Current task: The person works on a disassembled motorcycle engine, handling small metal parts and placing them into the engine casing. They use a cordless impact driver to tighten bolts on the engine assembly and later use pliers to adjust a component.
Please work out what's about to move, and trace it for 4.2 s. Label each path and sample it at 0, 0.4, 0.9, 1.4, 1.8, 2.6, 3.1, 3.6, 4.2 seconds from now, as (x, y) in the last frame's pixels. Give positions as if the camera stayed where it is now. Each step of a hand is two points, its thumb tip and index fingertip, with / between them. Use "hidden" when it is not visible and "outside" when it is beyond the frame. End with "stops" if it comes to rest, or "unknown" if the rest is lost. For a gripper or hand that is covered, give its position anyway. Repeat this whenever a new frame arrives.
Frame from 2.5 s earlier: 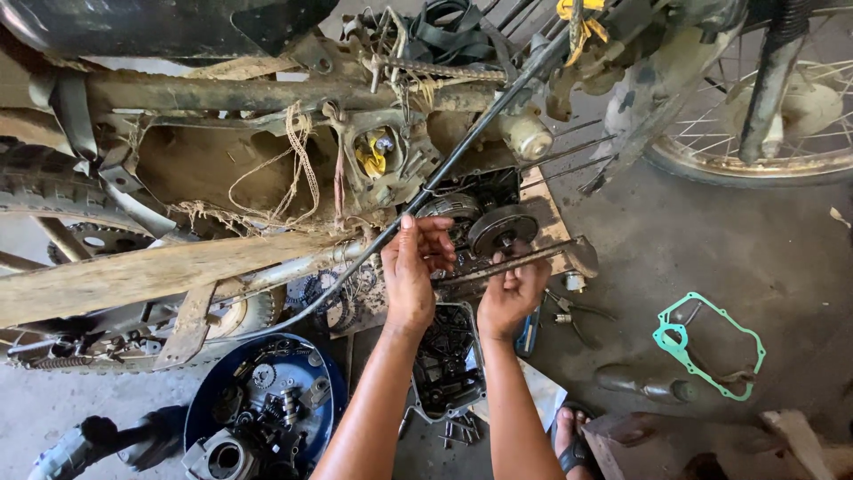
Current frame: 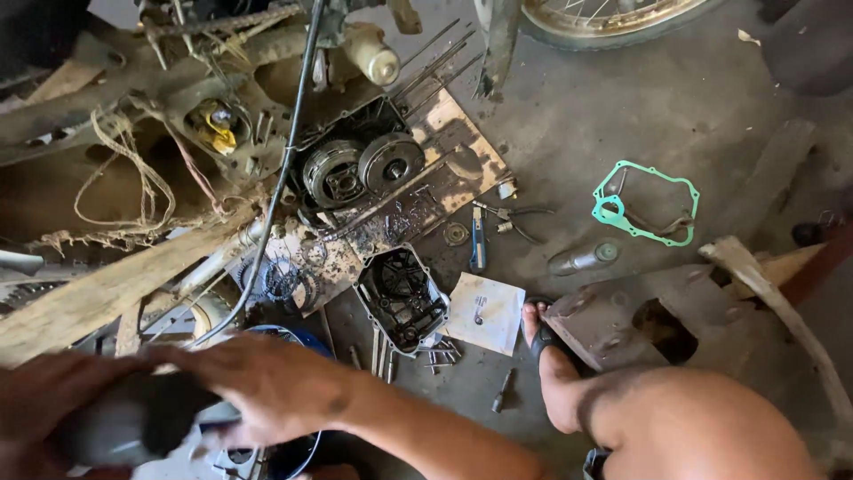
teal cordless impact driver: (140, 417) (500, 171) (636, 153) (607, 154) (571, 171) (371, 304) (407, 316) (414, 313) (471, 281)
short silver socket: hidden hidden hidden hidden hidden (220, 276) (284, 283) (311, 283) hidden
left hand: (88, 425)/(101, 327) (282, 237)/(309, 225) (501, 321)/(495, 293) (503, 247)/(499, 222) (504, 259)/(506, 249) (160, 252)/(220, 264) (250, 264)/(296, 269) (288, 275)/(326, 266) (438, 239)/(445, 251)
right hand: (196, 475)/(158, 363) (453, 195)/(462, 170) (564, 143)/(588, 121) (548, 157)/(559, 148) (514, 170)/(520, 176) (322, 344)/(318, 309) (361, 347)/(360, 321) (366, 339)/(363, 320) (438, 288)/(438, 306)

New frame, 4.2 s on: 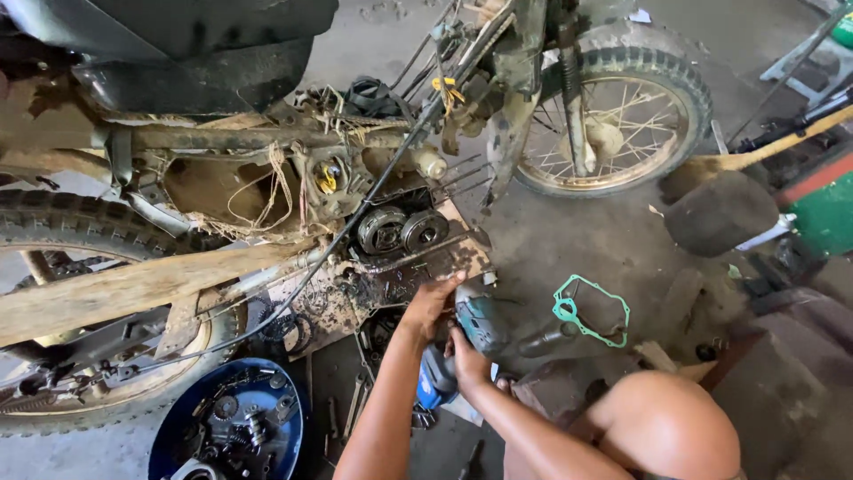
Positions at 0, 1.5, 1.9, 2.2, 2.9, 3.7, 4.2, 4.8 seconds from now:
teal cordless impact driver: (477, 321) (466, 291) (463, 283) (462, 279) (457, 276) (451, 287) (446, 290) (449, 296)
left hand: (462, 278)/(463, 291) (433, 256)/(439, 257) (429, 251)/(437, 252) (429, 247)/(442, 247) (423, 245)/(438, 242) (458, 196)/(439, 209) (454, 196)/(440, 206) (447, 196)/(436, 207)
right hand: (451, 325)/(448, 342) (447, 298)/(451, 288) (443, 290)/(446, 281) (447, 283)/(448, 274) (442, 283)/(442, 272) (439, 299)/(440, 289) (441, 300)/(443, 294) (442, 309)/(442, 298)

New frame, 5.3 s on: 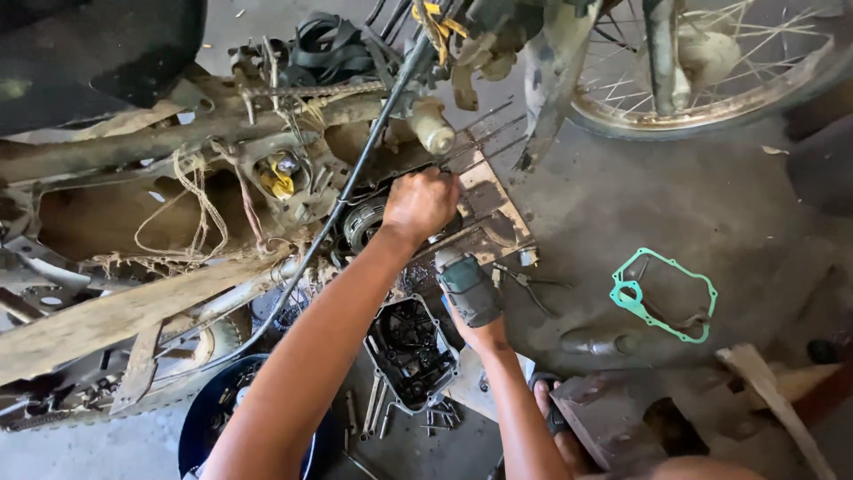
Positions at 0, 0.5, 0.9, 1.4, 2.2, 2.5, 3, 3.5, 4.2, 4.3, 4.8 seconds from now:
teal cordless impact driver: (468, 288) (461, 292) (463, 286) (464, 290) (483, 289) (508, 286) (524, 299) (598, 272) (603, 274) (592, 281) (535, 324)
dark steel socket: (484, 384) (484, 384) (484, 384) (484, 384) hidden hidden hidden hidden (473, 364) (471, 354) (460, 294)
left hand: (455, 180)/(440, 193) (456, 178)/(440, 190) (455, 182)/(439, 193) (451, 178)/(437, 192) (478, 199)/(462, 190) (495, 251)/(496, 240) (446, 253)/(453, 265) (506, 352)/(485, 337) (472, 351)/(482, 367) (442, 323)/(455, 357) (412, 300)/(436, 286)
right hand: (446, 293)/(445, 282) (449, 307)/(450, 298) (445, 293)/(446, 285) (446, 299)/(444, 287) (473, 293)/(478, 274) (484, 289)/(498, 270) (498, 323)/(510, 325) (564, 266)/(567, 283) (557, 271)/(561, 291) (548, 279)/(554, 300) (494, 353)/(488, 334)

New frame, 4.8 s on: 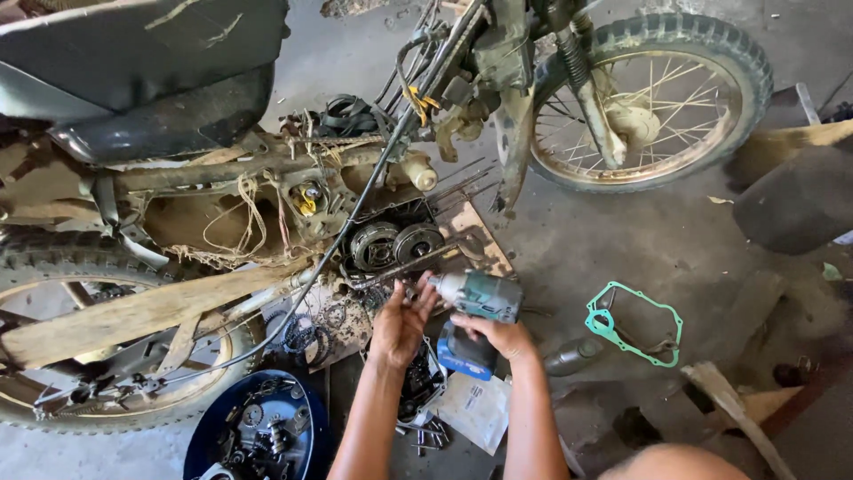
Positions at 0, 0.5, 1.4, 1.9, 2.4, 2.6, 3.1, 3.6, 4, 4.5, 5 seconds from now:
teal cordless impact driver: (485, 299) (470, 300) (410, 307) (410, 302) (407, 302) (407, 300) (404, 296) (410, 299) (413, 300) (409, 299) (421, 309)
dark steel socket: (432, 281) (412, 282) (383, 265) (388, 258) (383, 257) (383, 256) (383, 253) (386, 256) (388, 257) (384, 257) (390, 261)
left hand: (396, 283)/(415, 277) (395, 274)/(411, 270) (384, 282)/(394, 277) (378, 264)/(388, 265) (372, 262)/(384, 265) (372, 260)/(383, 265) (369, 260)/(383, 265) (379, 258)/(386, 260) (378, 258)/(385, 258) (378, 259)/(384, 254) (381, 259)/(389, 264)
right hand: (454, 320)/(452, 308) (446, 319)/(452, 314) (403, 306)/(403, 292) (401, 297)/(402, 292) (399, 298)/(400, 290) (396, 298)/(400, 289) (392, 297)/(395, 289) (402, 298)/(402, 289) (403, 297)/(402, 285) (401, 296)/(402, 282) (412, 301)/(412, 288)

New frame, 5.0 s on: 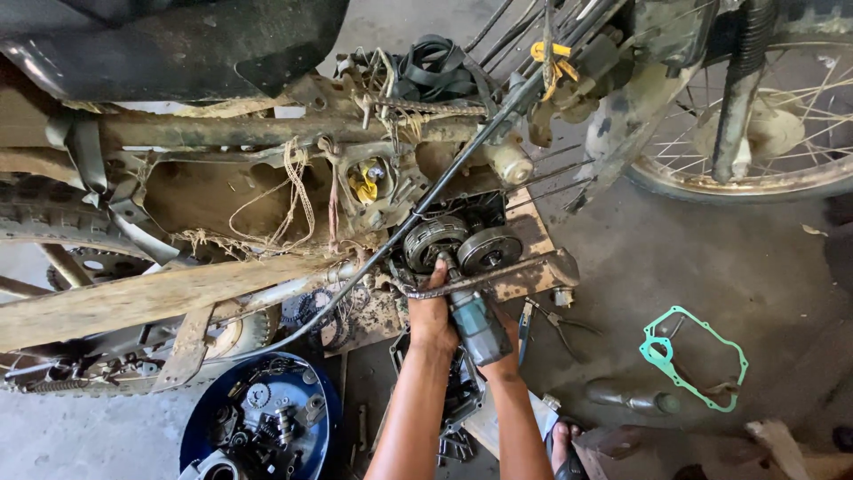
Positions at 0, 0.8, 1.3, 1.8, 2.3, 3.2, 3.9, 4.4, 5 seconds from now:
teal cordless impact driver: (477, 327) (475, 329) (470, 323) (473, 321) (470, 318) (459, 312) (463, 315) stops
left hand: (440, 262)/(448, 268) (440, 261)/(445, 264) (435, 261)/(447, 262) (435, 272)/(446, 265) (422, 277)/(446, 269) (474, 240)/(481, 230) (465, 240)/(473, 219) (457, 236)/(460, 198) (451, 240)/(457, 191)
right hand: (468, 316)/(468, 299) (461, 317)/(462, 299) (459, 314)/(460, 304) (458, 318)/(461, 303) (449, 318)/(455, 300) (448, 306)/(454, 291) (453, 302)/(455, 290) (449, 302)/(451, 287) (464, 298)/(451, 292)

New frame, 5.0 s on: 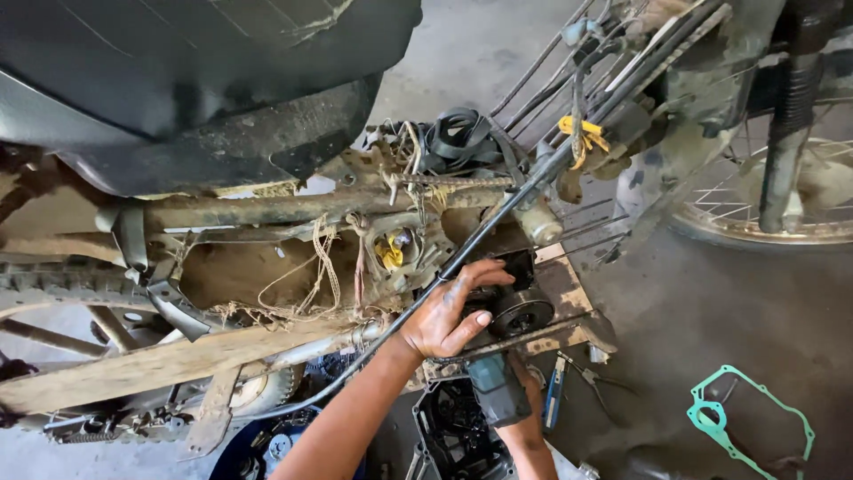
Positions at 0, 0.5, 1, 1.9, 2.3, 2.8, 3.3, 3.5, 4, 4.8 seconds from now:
teal cordless impact driver: (496, 387) (493, 381) (492, 381) (491, 379) (491, 375) (491, 376) (489, 375) (490, 374) (491, 370) (529, 419)
left hand: (488, 316)/(494, 262) (486, 308)/(494, 259) (492, 318)/(502, 271) (492, 318)/(499, 266) (490, 311)/(499, 261) (494, 313)/(509, 275) (489, 311)/(501, 272) (490, 304)/(503, 263) (504, 319)/(517, 282) (489, 421)/(500, 434)
right hand: (499, 362)/(484, 354) (481, 364)/(480, 353) (488, 368)/(479, 359) (480, 372)/(478, 357) (478, 364)/(477, 354) (479, 365)/(477, 351) (474, 364)/(470, 353) (478, 361)/(474, 355) (482, 368)/(481, 357) (519, 418)/(527, 408)

